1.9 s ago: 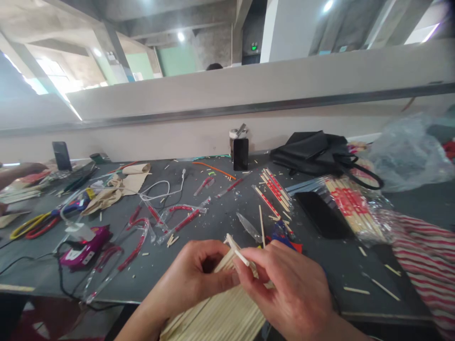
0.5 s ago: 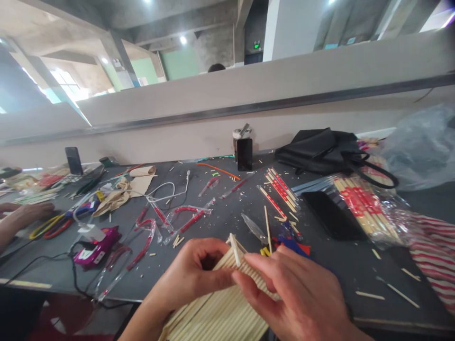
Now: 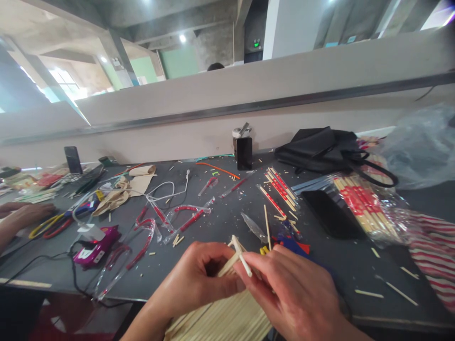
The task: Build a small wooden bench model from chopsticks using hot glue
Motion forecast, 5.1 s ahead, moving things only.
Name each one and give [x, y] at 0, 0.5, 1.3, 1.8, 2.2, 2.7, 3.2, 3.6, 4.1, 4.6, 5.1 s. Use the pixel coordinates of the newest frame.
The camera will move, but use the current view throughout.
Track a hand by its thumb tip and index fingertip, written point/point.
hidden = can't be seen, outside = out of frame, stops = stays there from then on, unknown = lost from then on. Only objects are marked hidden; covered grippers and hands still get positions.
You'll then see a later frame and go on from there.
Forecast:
wooden chopstick bench model: [222, 311] [223, 312] outside outside outside [269, 289] [271, 278] [286, 284] [268, 323] outside [217, 247]
left hand: [250, 288]/[245, 280] [252, 290]/[246, 282] [249, 308]/[249, 296] outside/[249, 330] [242, 295]/[244, 292] [202, 306]/[211, 283] [213, 316]/[225, 293] [228, 306]/[242, 282] [227, 266]/[232, 248] [234, 271]/[248, 263] [177, 221]/[188, 220]
right hand: [248, 263]/[244, 261] [250, 263]/[243, 266] [300, 295]/[309, 308] outside [275, 320]/[259, 294] [313, 241]/[303, 223] [314, 229]/[304, 215] [326, 239]/[314, 225] [293, 259]/[277, 249] [271, 276]/[258, 270] [248, 242]/[244, 235]

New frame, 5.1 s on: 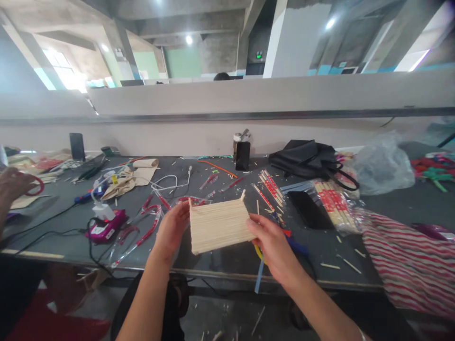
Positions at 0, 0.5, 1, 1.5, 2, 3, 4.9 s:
blue hot glue gun: [293, 246] [293, 246] [293, 246] [293, 246] [293, 246] [293, 246] [357, 217]
left hand: [188, 203]/[195, 204] [198, 212]/[198, 209] [196, 209]/[199, 213] [195, 209]/[197, 219] [195, 210]/[196, 222] [194, 214]/[193, 222] [185, 218]/[183, 217]
right hand: [246, 219]/[242, 217] [240, 224]/[238, 221] [237, 203]/[238, 208] [237, 204]/[239, 211] [237, 205]/[239, 212] [264, 203]/[267, 211] [332, 223]/[329, 217]

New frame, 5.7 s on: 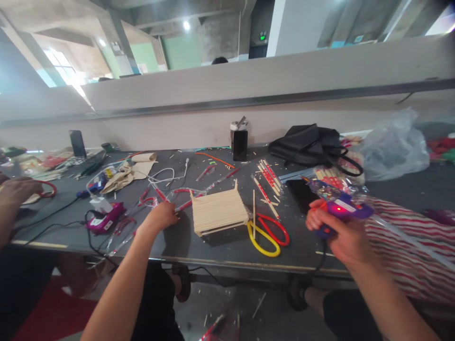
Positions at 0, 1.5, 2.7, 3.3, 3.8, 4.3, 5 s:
wooden chopstick bench model: [219, 211] [219, 211] [219, 211] [232, 214] [235, 213] [244, 219] [247, 219]
blue hot glue gun: [345, 207] [289, 227] [268, 227] [305, 219] [289, 211] [296, 212] [302, 205]
short chopstick pieces: hidden [257, 234] hidden hidden hidden [212, 210] [212, 200]
right hand: [316, 210]/[314, 205] [264, 233]/[261, 233] [278, 240]/[276, 231] [305, 227]/[313, 225] [275, 215]/[275, 211] [281, 216]/[280, 218] [284, 209]/[288, 211]

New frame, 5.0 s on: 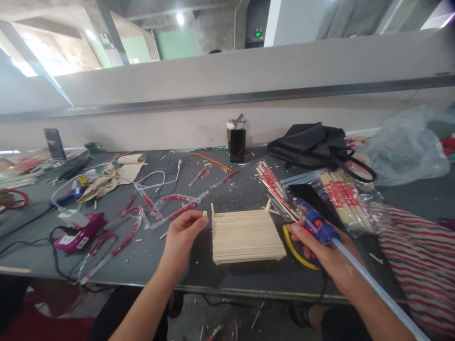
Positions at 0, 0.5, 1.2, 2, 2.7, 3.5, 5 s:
blue hot glue gun: [314, 224] [309, 227] [306, 229] [323, 262] [262, 259] [269, 262] [267, 262]
short chopstick pieces: [205, 214] [208, 216] [210, 213] [209, 235] [175, 222] [184, 221] [187, 223]
left hand: [209, 218]/[207, 221] [213, 219]/[211, 220] [214, 217]/[212, 218] [214, 239]/[209, 244] [182, 227]/[179, 231] [188, 225]/[186, 229] [192, 228]/[189, 232]
right hand: [291, 225]/[294, 225] [290, 230]/[291, 228] [287, 232]/[289, 231] [297, 265]/[288, 262] [249, 272]/[259, 246] [257, 273]/[262, 248] [253, 275]/[258, 252]

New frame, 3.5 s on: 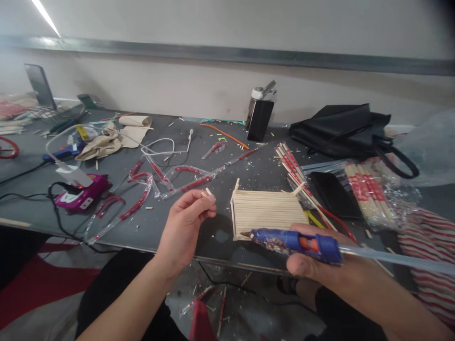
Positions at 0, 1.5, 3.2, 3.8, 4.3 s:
blue hot glue gun: [299, 244] [300, 245] [422, 262] [393, 259] [391, 260]
short chopstick pieces: [209, 192] [212, 194] [214, 185] [219, 186] [219, 185]
left hand: [214, 197]/[210, 201] [217, 201]/[214, 205] [221, 190]/[214, 192] [227, 190]/[218, 191] [227, 190]/[219, 191]
right hand: [288, 254]/[287, 230] [287, 256]/[285, 233] [396, 263]/[383, 258] [378, 265]/[365, 244] [378, 264]/[367, 245]

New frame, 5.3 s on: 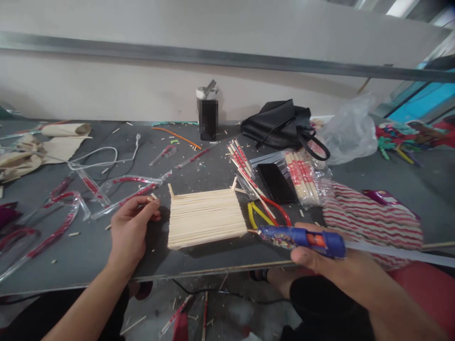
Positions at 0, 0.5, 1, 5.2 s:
blue hot glue gun: [306, 240] [307, 240] [317, 240] [239, 237]
short chopstick pieces: [154, 197] [153, 197] [153, 197] [167, 265]
left hand: [162, 200]/[155, 202] [162, 200]/[155, 202] [161, 200]/[155, 202] [154, 304]/[153, 291]

